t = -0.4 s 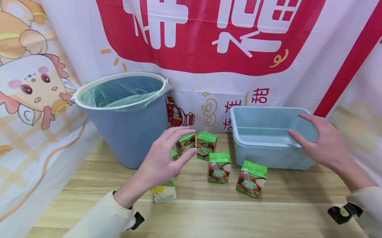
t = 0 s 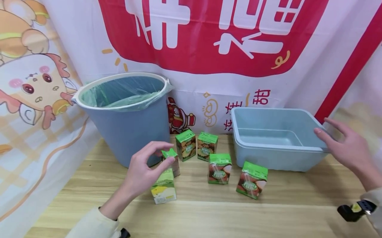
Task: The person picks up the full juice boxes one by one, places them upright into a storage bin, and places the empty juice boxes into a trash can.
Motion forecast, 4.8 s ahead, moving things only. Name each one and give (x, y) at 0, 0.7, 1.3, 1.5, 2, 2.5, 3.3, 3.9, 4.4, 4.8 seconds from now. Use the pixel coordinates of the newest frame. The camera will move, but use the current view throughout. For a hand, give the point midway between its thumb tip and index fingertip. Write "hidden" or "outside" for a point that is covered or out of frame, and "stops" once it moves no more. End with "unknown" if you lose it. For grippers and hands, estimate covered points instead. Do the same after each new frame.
yellow and white juice box: (164, 187) (164, 187) (164, 185) (164, 185) (170, 179) (175, 171) (191, 147) (202, 134) (215, 126) (231, 121)
left hand: (171, 153) (161, 176) (157, 179) (157, 179) (161, 170) (166, 161) (182, 135) (195, 122) (210, 113) (227, 108)
right hand: (318, 124) (312, 130) (317, 133) stops

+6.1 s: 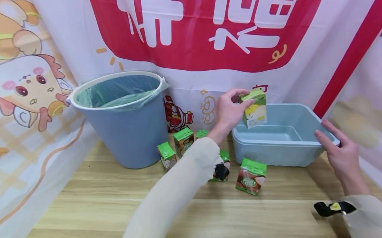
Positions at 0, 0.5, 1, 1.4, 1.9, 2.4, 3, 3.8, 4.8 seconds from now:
yellow and white juice box: (254, 109) (255, 115) (255, 119) (255, 126) (255, 128) (256, 130) stops
left hand: (248, 96) (248, 101) (248, 107) (249, 116) (250, 120) (249, 126) (254, 112) (234, 107) (214, 139)

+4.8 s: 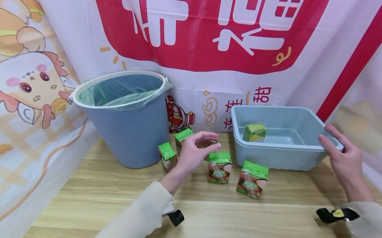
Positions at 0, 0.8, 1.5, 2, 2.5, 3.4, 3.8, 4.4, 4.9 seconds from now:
green and brown juice box: (220, 168) (220, 168) (222, 169) (218, 167) (217, 165) (221, 143) (227, 135) (237, 121) (255, 112)
left hand: (216, 140) (217, 156) (217, 160) (214, 158) (213, 153) (215, 129) (219, 120) (227, 105) (246, 99)

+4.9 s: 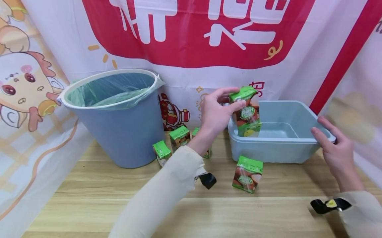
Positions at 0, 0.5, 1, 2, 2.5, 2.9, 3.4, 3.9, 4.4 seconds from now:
green and brown juice box: (245, 106) (258, 115) (255, 123) (256, 131) (250, 132) stops
left hand: (239, 95) (253, 103) (254, 115) (255, 127) (255, 120) (249, 120) (241, 130) (247, 147) (249, 162)

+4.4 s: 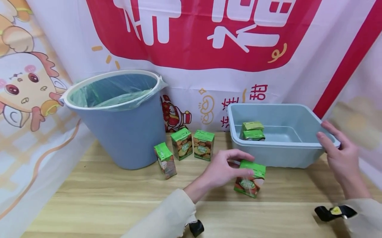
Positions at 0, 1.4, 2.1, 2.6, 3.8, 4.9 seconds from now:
green and brown juice box: (250, 179) (250, 178) (261, 164) (272, 145) (282, 121) (281, 128)
left hand: (251, 165) (248, 169) (258, 152) (266, 132) (277, 111) (280, 121)

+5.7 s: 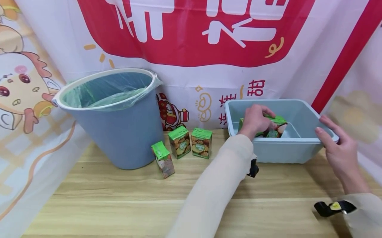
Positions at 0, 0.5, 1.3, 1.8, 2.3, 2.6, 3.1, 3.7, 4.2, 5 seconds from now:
left hand: (273, 122) (273, 126) (268, 110) (253, 118) (211, 115) (168, 108) (98, 100) (91, 103) stops
right hand: (315, 125) (316, 124) (315, 124) (316, 124) (316, 124) (316, 125) (316, 124) (312, 110) (235, 112) (159, 142)

